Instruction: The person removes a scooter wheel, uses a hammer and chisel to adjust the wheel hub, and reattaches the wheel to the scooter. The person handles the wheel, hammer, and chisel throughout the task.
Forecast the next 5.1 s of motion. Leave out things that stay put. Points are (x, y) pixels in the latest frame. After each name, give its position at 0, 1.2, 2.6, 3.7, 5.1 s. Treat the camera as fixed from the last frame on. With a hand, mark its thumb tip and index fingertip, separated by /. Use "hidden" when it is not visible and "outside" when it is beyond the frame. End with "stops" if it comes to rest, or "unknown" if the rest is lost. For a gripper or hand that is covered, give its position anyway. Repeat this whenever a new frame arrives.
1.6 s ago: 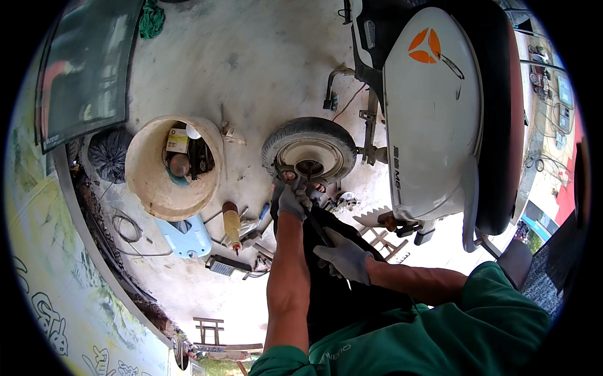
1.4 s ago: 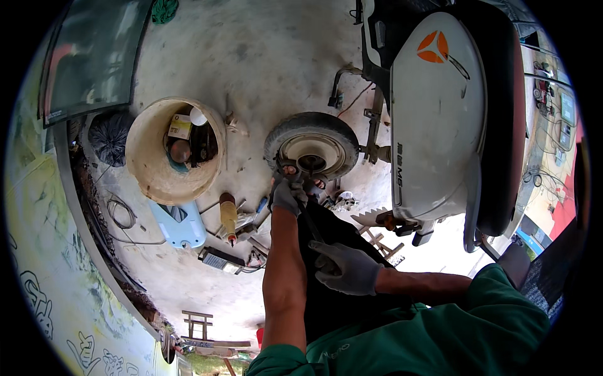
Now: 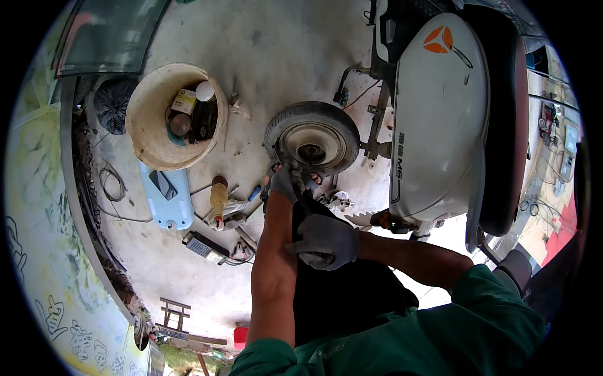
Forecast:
long dark steel chisel bar: (304, 205) (281, 197) (246, 197) (269, 202) (267, 204)
heavy steel-headed hammer: (241, 231) (241, 231) (236, 222) (249, 316) (280, 308)
left hand: (290, 161)/(294, 163) (278, 181)/(291, 183) (243, 220)/(240, 221) (272, 313)/(270, 308) (293, 304)/(287, 302)
right hand: (310, 256)/(293, 250) (292, 233)/(281, 227) (262, 231)/(267, 219) (262, 233)/(240, 227) (266, 240)/(257, 237)

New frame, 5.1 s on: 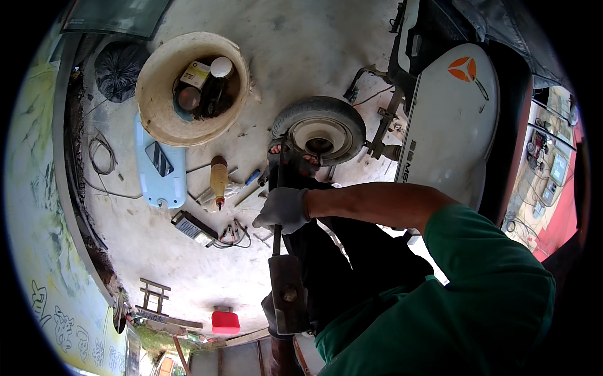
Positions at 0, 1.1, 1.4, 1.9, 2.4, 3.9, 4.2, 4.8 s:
heavy steel-headed hammer: (287, 296) (290, 313) (283, 290) (265, 294) (253, 359) (273, 313) (258, 337) (256, 326)
left hand: (297, 293)/(291, 290) (302, 302)/(297, 297) (308, 293)/(301, 285) (288, 300)/(286, 297) (266, 338)/(270, 335) (293, 297)/(294, 308) (257, 325)/(272, 324) (268, 314)/(272, 319)

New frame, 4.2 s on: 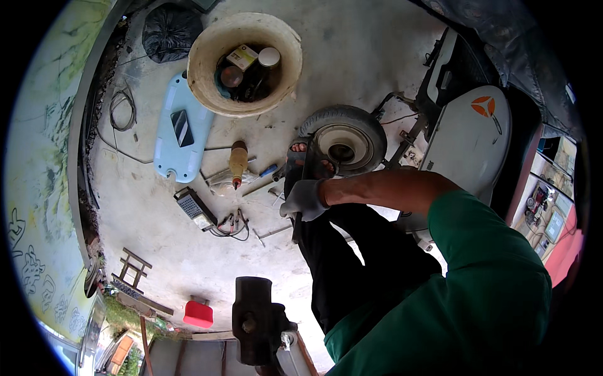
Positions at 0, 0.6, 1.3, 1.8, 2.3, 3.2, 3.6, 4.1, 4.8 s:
long dark steel chisel bar: (303, 188) (303, 189) (309, 191) (288, 173) (293, 175) (305, 187) (310, 188) (308, 175) (298, 178)
heavy steel-headed hammer: (256, 321) (257, 307) (270, 292) (268, 263) (270, 252) (266, 279) (268, 265) (273, 258) (238, 311)
left hand: (258, 306)/(272, 309) (271, 298)/(272, 305) (293, 299)/(293, 295) (289, 257)/(290, 271) (287, 262)/(289, 274) (288, 278)/(292, 284) (291, 264)/(295, 270) (299, 258)/(297, 271) (263, 300)/(263, 299)
right hand: (299, 215)/(286, 214) (299, 217)/(286, 216) (307, 221)/(298, 219) (277, 188)/(271, 183) (284, 189)/(273, 189) (300, 214)/(293, 213) (308, 217)/(300, 213) (305, 203)/(289, 199) (290, 196)/(283, 196)

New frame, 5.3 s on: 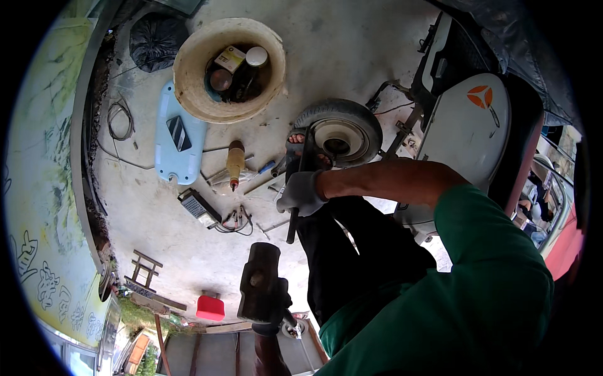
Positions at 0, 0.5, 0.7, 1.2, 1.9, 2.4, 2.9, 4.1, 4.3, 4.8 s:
long dark steel chisel bar: (300, 183) (300, 179) (297, 180) (290, 200) (309, 179) (320, 171) (275, 155) (264, 154) stops
heavy steel-headed hammer: (261, 285) (274, 270) (253, 286) (273, 281) (248, 244) (231, 210) (230, 210) (244, 208) stops
left hand: (284, 289)/(284, 291) (286, 277)/(288, 286) (273, 282)/(277, 294) (282, 280)/(281, 283) (253, 252)/(249, 254) (234, 223)/(227, 221) (228, 236)/(224, 232) (289, 178)/(286, 171) (312, 125)/(305, 114) (319, 113)/(308, 101)
right hand: (295, 214)/(286, 213) (294, 205)/(289, 204) (293, 207)/(281, 205) (285, 228)/(268, 226) (297, 183)/(292, 175) (352, 180)/(345, 170) (312, 183)/(305, 177) (342, 117)/(350, 98) stops

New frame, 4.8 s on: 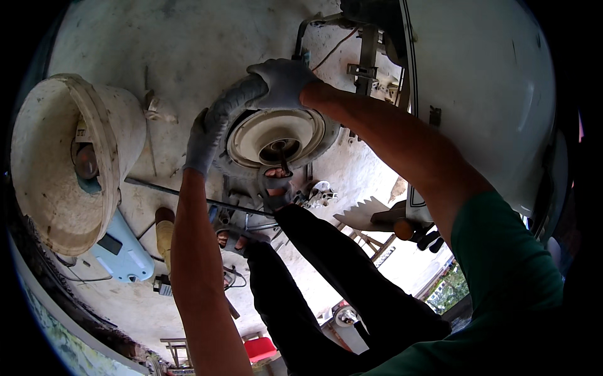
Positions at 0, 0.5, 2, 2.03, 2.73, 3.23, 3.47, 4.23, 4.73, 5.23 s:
scooter wheel with black tire: (273, 127) (272, 126) (272, 124) (273, 126) (275, 123) (275, 123) (273, 120) (269, 110) (260, 107) (259, 103)
left hand: (224, 117)/(207, 108) (246, 204)/(240, 194) (278, 264)/(279, 256) (279, 267)/(279, 257) (241, 247)/(242, 237) (201, 146)/(197, 136) (201, 137)/(197, 124) (188, 88)/(193, 79) (192, 122)/(200, 110) (192, 124)/(200, 112)
right hand: (256, 105)/(254, 70) (285, 66)/(292, 67) (306, 110)/(322, 89) (305, 117)/(318, 99) (292, 172)/(293, 169) (330, 146)/(331, 139) (327, 127)/(326, 117) (314, 130)/(304, 127) (316, 122)/(304, 112) (312, 98)/(305, 87)

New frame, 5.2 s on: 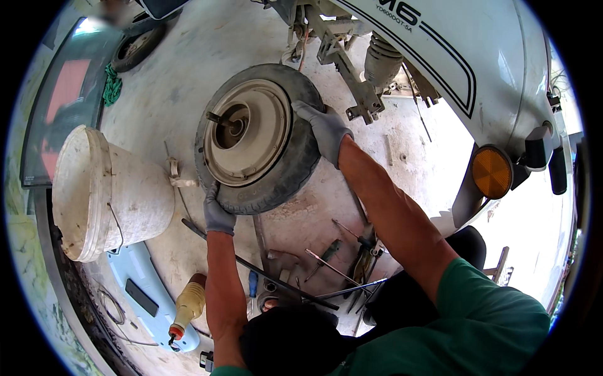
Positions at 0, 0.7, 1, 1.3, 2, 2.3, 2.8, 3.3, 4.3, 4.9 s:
scooter wheel with black tire: (259, 138) (270, 144) (277, 153) (271, 155) (240, 166) (246, 179) (253, 188) (262, 169) (262, 174) (262, 175)
left hand: (215, 185)/(222, 174) (218, 190)/(223, 180) (190, 173)/(213, 161) (186, 159)/(201, 146) (129, 174)/(154, 160) (135, 187)/(160, 171) (159, 190)/(179, 177) (183, 172)/(185, 157) (241, 236)/(237, 231) (239, 235)/(234, 228)
right hand: (297, 104)/(302, 107) (331, 131)/(323, 125) (347, 134)/(336, 132) (350, 128)/(333, 126) (330, 120)/(313, 114) (330, 127)/(314, 122) (324, 130)/(300, 140) (333, 129)/(314, 126) (326, 126)/(310, 124) (328, 125)/(310, 124)

